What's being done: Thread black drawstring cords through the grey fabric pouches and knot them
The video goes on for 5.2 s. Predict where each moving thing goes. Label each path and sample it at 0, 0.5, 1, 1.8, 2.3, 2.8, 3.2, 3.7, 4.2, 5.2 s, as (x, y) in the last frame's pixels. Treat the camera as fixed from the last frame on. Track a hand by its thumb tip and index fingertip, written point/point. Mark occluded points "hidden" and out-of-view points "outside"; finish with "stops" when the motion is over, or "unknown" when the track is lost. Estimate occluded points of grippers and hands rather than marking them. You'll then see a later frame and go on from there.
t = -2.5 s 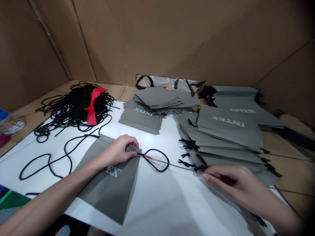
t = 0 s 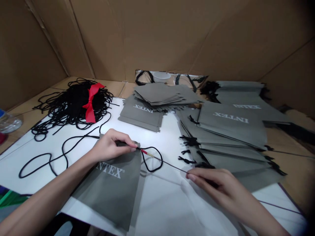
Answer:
grey INTEX fabric pouch: (110, 180) (111, 188) (113, 195) (108, 198) (106, 199) (110, 204) (112, 199) (113, 199) (113, 198) (111, 198)
black drawstring cord: (143, 156) (149, 168) (151, 172) (149, 172) (149, 187) (154, 190) (151, 181) (148, 169) (149, 159) (150, 181)
long red-tipped threading wire: (187, 172) (217, 196) (220, 195) (220, 198) (220, 198) (222, 197) (217, 201) (219, 206) (219, 203) (224, 204)
left hand: (135, 148)/(135, 148) (142, 160)/(140, 155) (144, 165)/(142, 159) (146, 165)/(143, 163) (148, 170)/(142, 169) (147, 166)/(146, 172) (146, 161)/(145, 166) (145, 161)/(142, 165) (145, 163)/(142, 165) (145, 171)/(145, 162)
right hand: (189, 176)/(187, 181) (154, 165)/(149, 162) (155, 165)/(149, 165) (155, 167)/(147, 165) (152, 171)/(144, 163) (153, 168)/(148, 170) (155, 169)/(149, 167) (148, 173)/(152, 166) (157, 171)/(157, 178) (166, 176)/(171, 187)

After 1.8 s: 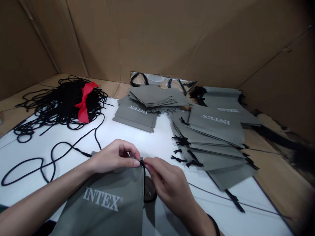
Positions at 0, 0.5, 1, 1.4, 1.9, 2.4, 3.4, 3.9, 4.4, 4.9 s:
grey INTEX fabric pouch: (103, 200) (101, 201) (105, 206) (107, 201) (109, 200) (109, 200) (107, 199) (108, 201) (117, 201) (119, 199)
black drawstring cord: (144, 172) (145, 186) (149, 189) (147, 180) (144, 168) (145, 159) (146, 180) (145, 176) (148, 162) (148, 168)
long red-tipped threading wire: (209, 192) (209, 192) (210, 191) (207, 195) (208, 199) (208, 197) (212, 197) (209, 193) (214, 191) (211, 185)
left hand: (142, 165)/(139, 163) (144, 169)/(138, 169) (143, 165)/(142, 172) (141, 161)/(140, 166) (141, 161)/(138, 165) (141, 163)/(138, 165) (140, 170)/(140, 161) (140, 162)/(145, 157) (141, 162)/(141, 160) (141, 162)/(142, 159)
right hand: (151, 166)/(142, 165) (148, 170)/(140, 163) (148, 168)/(143, 170) (150, 168)/(145, 167) (144, 173)/(147, 165) (152, 170)/(153, 177) (160, 175)/(165, 185) (157, 168)/(146, 168) (146, 174)/(149, 168) (156, 169)/(151, 172)

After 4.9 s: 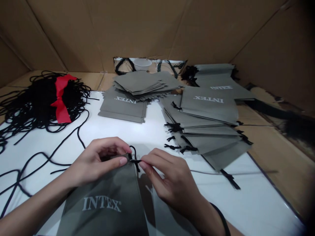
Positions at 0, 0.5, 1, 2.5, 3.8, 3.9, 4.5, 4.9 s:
grey INTEX fabric pouch: (103, 205) (107, 204) (106, 203) (106, 205) (90, 214) stops
black drawstring cord: (136, 164) (137, 175) (138, 176) (137, 169) (131, 183) stops
long red-tipped threading wire: (204, 172) (207, 169) (204, 170) (199, 168) (186, 161) stops
left hand: (128, 158)/(130, 154) (125, 166)/(129, 161) (125, 167)/(130, 162) (127, 167)/(129, 171) (131, 159)/(132, 157) (131, 159)/(131, 157) stops
right hand: (145, 163)/(140, 167) (149, 160)/(147, 167) (150, 166)/(148, 176) (144, 168)/(143, 178) (142, 165)/(141, 170) stops

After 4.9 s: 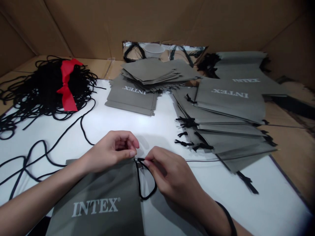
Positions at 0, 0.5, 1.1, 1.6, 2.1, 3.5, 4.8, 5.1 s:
grey INTEX fabric pouch: (97, 205) (97, 205) (96, 200) (93, 203) (90, 204) (101, 207) (101, 214) (101, 214)
black drawstring cord: (139, 177) (139, 177) (139, 177) (139, 179) (138, 180) (148, 180) (151, 180) (151, 180)
long red-tipped threading wire: (202, 161) (201, 159) (205, 165) (206, 168) (205, 166) (205, 169) (212, 170) (213, 171)
left hand: (139, 152)/(137, 151) (138, 153)/(136, 152) (130, 153)/(137, 160) (139, 155)/(141, 151) (133, 155)/(130, 161) (141, 152)/(138, 160) (148, 160)/(136, 163) (148, 157)/(135, 163)
right hand: (150, 160)/(150, 167) (149, 160)/(148, 166) (150, 160)/(148, 168) (148, 162)/(148, 169) (147, 161)/(147, 169) (149, 162)/(141, 163) (147, 162)/(151, 170) (148, 161)/(151, 168)

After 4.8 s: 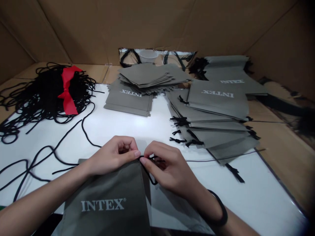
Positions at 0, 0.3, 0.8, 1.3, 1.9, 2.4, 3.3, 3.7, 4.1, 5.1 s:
grey INTEX fabric pouch: (104, 203) (105, 204) (105, 203) (99, 202) (98, 202) (101, 203) (116, 207) (117, 207) (117, 206) (106, 204)
black drawstring cord: (148, 173) (148, 173) (150, 171) (142, 169) (139, 170) (144, 163) (151, 177) (151, 176) (151, 175) (143, 172)
long red-tipped threading wire: (199, 161) (200, 162) (200, 161) (202, 157) (205, 161) (204, 158) (205, 161) (205, 161) (207, 163) (219, 163)
left hand: (145, 155)/(134, 159) (144, 153)/(134, 159) (145, 155)/(132, 159) (141, 150)/(128, 155) (139, 152)/(129, 158) (140, 151)/(131, 160) (146, 153)/(134, 162) (146, 151)/(135, 160) (144, 154)/(136, 163) (141, 149)/(129, 157)
right hand: (144, 158)/(148, 165) (145, 157)/(148, 162) (149, 159)/(149, 162) (155, 156)/(159, 165) (153, 158)/(155, 168) (139, 169)/(152, 164) (150, 157)/(154, 171) (150, 158)/(149, 163) (153, 159)/(157, 171) (154, 160)/(162, 167)

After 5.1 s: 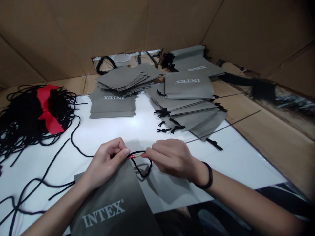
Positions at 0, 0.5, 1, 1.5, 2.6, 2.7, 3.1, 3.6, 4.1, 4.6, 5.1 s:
grey INTEX fabric pouch: (108, 206) (107, 213) (101, 208) (97, 211) (124, 199) (127, 200) (132, 205) (134, 211) (137, 196) (138, 197) (140, 197)
black drawstring cord: (137, 167) (144, 177) (134, 164) (133, 167) (142, 149) (143, 148) (55, 155) (144, 154) (150, 145) (151, 144) (154, 141)
long red-tipped threading wire: (194, 140) (197, 143) (145, 149) (142, 151) (147, 138) (148, 137) (141, 142) (145, 143) (152, 133) stops
left hand: (131, 147)/(122, 158) (140, 156)/(130, 165) (129, 148)/(121, 157) (127, 150)/(120, 158) (124, 149)/(116, 158) (125, 150)/(116, 158) (130, 154)/(121, 162) (132, 158)/(126, 166) (124, 158)/(112, 165) (124, 157)/(112, 165) (127, 158)/(116, 165)
right hand: (144, 154)/(154, 158) (141, 165)/(147, 165) (149, 145)/(159, 151) (144, 147)/(156, 153) (149, 136)/(155, 140) (149, 135)/(156, 139) (142, 144)/(148, 148) (146, 141)/(157, 146) (151, 134)/(161, 139) (155, 131)/(164, 138) (153, 131)/(167, 140)

